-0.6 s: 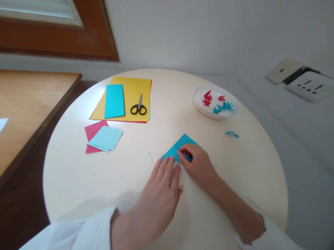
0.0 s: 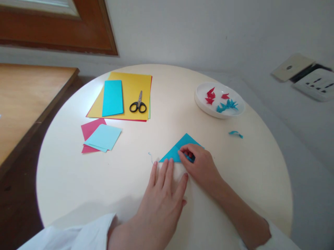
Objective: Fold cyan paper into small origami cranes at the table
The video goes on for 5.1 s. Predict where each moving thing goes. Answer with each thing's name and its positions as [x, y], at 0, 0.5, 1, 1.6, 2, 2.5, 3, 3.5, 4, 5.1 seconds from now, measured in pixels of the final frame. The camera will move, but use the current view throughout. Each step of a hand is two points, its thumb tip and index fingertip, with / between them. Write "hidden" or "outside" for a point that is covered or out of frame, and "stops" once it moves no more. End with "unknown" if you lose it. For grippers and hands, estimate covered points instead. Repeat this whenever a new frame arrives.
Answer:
left hand: [185, 196]/[186, 174] [185, 198]/[186, 176] [185, 198]/[187, 176] [186, 199]/[187, 176] [185, 196]/[186, 175] [184, 182]/[178, 160] [182, 179]/[184, 160] [177, 177]/[177, 160] [164, 177]/[163, 160] [174, 167]/[176, 158]
right hand: [180, 151]/[180, 155] [181, 151]/[180, 155] [180, 151]/[180, 155] [180, 151]/[180, 153] [180, 151]/[181, 154] [179, 151]/[178, 153] [195, 155]/[190, 150] [190, 170]/[178, 160] [190, 169]/[178, 159] [184, 160]/[179, 156]

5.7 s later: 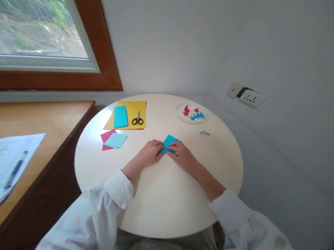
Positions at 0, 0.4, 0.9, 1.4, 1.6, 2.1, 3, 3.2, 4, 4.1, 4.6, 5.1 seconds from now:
left hand: [164, 153]/[166, 149] [168, 154]/[166, 148] [166, 153]/[167, 148] [163, 145]/[161, 135] [164, 143]/[162, 142] [161, 144]/[163, 143] [161, 151]/[165, 152] [162, 150]/[163, 154] [162, 149]/[159, 153] stops
right hand: [168, 152]/[166, 150] [168, 152]/[166, 148] [176, 146]/[176, 135] [174, 144]/[176, 134] [171, 146]/[173, 139] [172, 147]/[171, 147] [175, 153]/[170, 152] [173, 150]/[171, 152] [172, 147]/[176, 151] stops

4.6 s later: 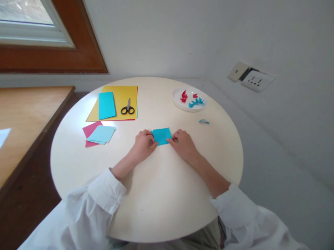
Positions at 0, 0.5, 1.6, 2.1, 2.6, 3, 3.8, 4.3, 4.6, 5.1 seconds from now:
left hand: [155, 142]/[154, 147] [156, 142]/[154, 146] [159, 149]/[164, 146] [158, 154]/[165, 144] [159, 155]/[165, 144] [158, 154]/[165, 145] [157, 152]/[160, 146] [155, 152]/[157, 146] [155, 150]/[157, 147] [151, 143]/[158, 142]
right hand: [168, 139]/[171, 142] [168, 138]/[172, 142] [168, 138]/[171, 141] [168, 138]/[171, 140] [168, 139]/[171, 133] [176, 139]/[171, 133] [171, 149]/[162, 144] [172, 148]/[164, 143] [177, 143]/[171, 140] [166, 139]/[161, 129]

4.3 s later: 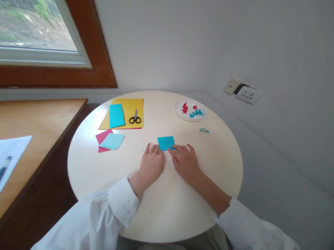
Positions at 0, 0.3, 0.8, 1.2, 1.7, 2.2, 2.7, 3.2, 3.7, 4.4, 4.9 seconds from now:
cyan paper sheet with diagonal crease: [166, 143] [167, 144] [168, 142] [167, 147] [166, 148] [165, 144] [169, 146] [168, 154] stops
left hand: [160, 158]/[162, 153] [160, 156]/[162, 154] [157, 149]/[163, 149] [155, 137]/[156, 132] [163, 146]/[165, 141] [161, 145]/[162, 137] [150, 129]/[163, 148] [159, 145]/[156, 149] [156, 153]/[162, 153] [160, 158]/[161, 154] [159, 158]/[162, 154]
right hand: [175, 155]/[168, 150] [180, 150]/[175, 147] [170, 146]/[165, 137] [175, 145]/[168, 150] [176, 150]/[169, 152] [173, 150]/[167, 147] [172, 143]/[172, 146] [169, 146]/[169, 151] [171, 145]/[168, 143] [171, 146]/[166, 145] [172, 146]/[166, 147]

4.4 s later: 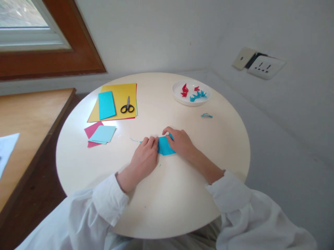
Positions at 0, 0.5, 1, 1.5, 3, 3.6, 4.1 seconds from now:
cyan paper sheet with diagonal crease: [164, 145] [163, 145] [163, 145] [163, 145] [157, 146] [156, 142] [157, 142]
small cyan paper offcut: hidden hidden hidden hidden [172, 141] [198, 124] [199, 125]
left hand: [156, 149]/[158, 145] [155, 149]/[159, 145] [159, 149]/[159, 145] [160, 149]/[159, 142] [161, 151]/[160, 138] [158, 149]/[155, 132] [158, 147]/[156, 142]
right hand: [168, 135]/[163, 135] [169, 136]/[163, 137] [171, 139]/[165, 135] [172, 141]/[168, 134] [177, 143]/[172, 137] [206, 121]/[205, 116] [158, 144]/[157, 134]

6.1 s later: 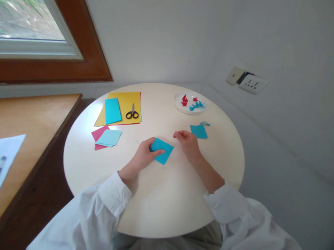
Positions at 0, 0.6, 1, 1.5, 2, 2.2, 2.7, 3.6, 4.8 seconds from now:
cyan paper sheet with diagonal crease: [162, 150] [161, 151] [159, 148] [160, 148] [158, 147] [159, 148] [159, 148] [155, 144] [161, 136]
left hand: [164, 150]/[157, 150] [165, 151]/[158, 151] [162, 147]/[156, 147] [163, 147]/[157, 147] [162, 146]/[155, 146] [162, 146]/[156, 146] [163, 147]/[156, 147] [159, 143]/[153, 143] [157, 141]/[157, 137]
right hand: [173, 134]/[172, 138] [172, 134]/[172, 140] [168, 137]/[167, 145] [171, 135]/[174, 143] [171, 136]/[171, 142] [171, 137]/[171, 142] [172, 137]/[172, 142] [171, 135]/[173, 141] [169, 139]/[166, 132]

